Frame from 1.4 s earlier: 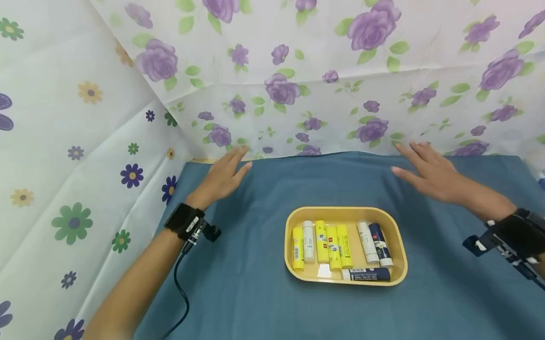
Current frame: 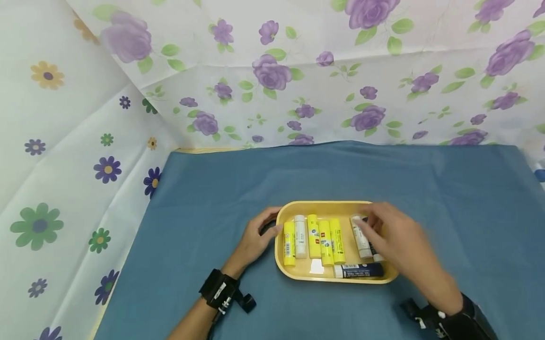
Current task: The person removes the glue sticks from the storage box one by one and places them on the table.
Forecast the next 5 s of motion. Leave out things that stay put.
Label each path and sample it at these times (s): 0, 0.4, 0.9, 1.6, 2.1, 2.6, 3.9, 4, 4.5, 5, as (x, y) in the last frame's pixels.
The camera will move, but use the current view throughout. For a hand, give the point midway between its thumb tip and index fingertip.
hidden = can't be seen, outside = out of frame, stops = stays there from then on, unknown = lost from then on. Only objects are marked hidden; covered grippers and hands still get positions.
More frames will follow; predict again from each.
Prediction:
white glue stick: (361, 237) (347, 234) (343, 232) (345, 234) (355, 219) (361, 217) (422, 190) (424, 191) (429, 194) (430, 199)
right hand: (351, 219) (342, 230) (337, 224) (337, 226) (349, 211) (354, 213) (420, 186) (420, 189) (423, 195) (437, 184)

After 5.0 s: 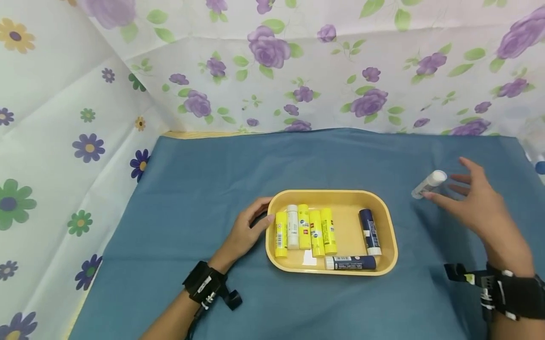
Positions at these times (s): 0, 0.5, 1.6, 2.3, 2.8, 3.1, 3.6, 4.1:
navy blue glue stick: (370, 231) (370, 231) (351, 222) (347, 230) (346, 226) (359, 216) (394, 205) (435, 195)
right hand: (438, 174) (429, 172) (341, 221) (334, 225) (332, 219) (348, 210) (388, 194) (435, 181)

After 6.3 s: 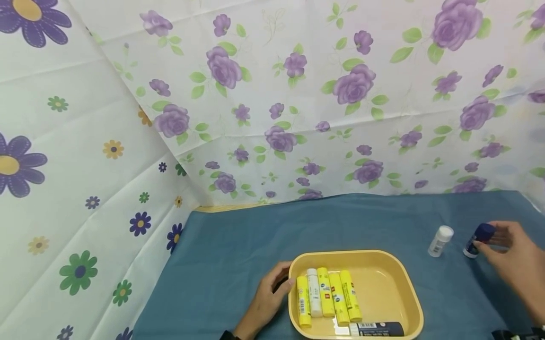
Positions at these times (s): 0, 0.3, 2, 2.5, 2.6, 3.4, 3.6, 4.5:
right hand: (476, 233) (470, 243) unknown

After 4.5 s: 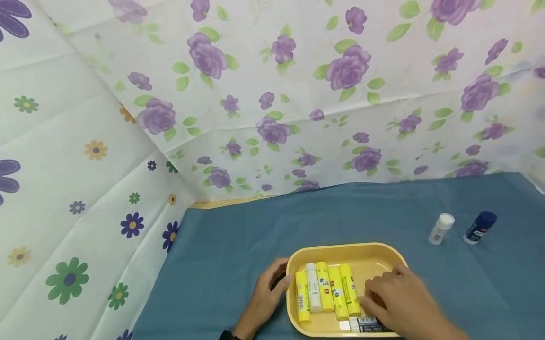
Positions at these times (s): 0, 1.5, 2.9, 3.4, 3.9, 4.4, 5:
navy blue glue stick: (370, 325) (359, 333) (375, 318) (387, 288) (405, 266) (440, 253) (463, 253)
right hand: (359, 300) (363, 326) (365, 318) (377, 283) (395, 263) (421, 246) (439, 251)

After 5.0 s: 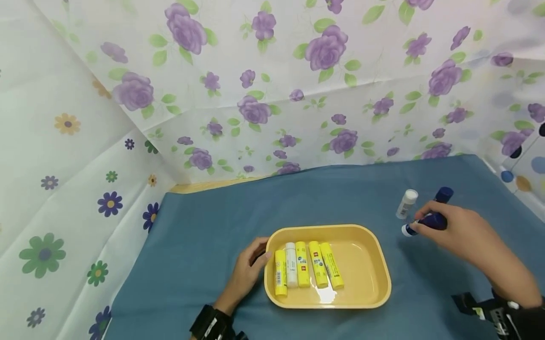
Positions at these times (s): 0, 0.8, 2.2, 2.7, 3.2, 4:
navy blue glue stick: (424, 224) (419, 227) (411, 229) stops
right hand: (404, 224) (402, 229) (422, 233) unknown

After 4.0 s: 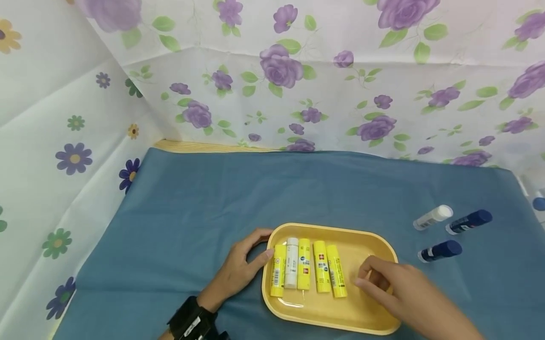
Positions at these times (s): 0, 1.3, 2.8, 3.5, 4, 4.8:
yellow glue stick: (336, 270) (347, 255) (517, 252) (485, 250) stops
right hand: (350, 280) (352, 262) (523, 238) (485, 242) (500, 233) (404, 247)

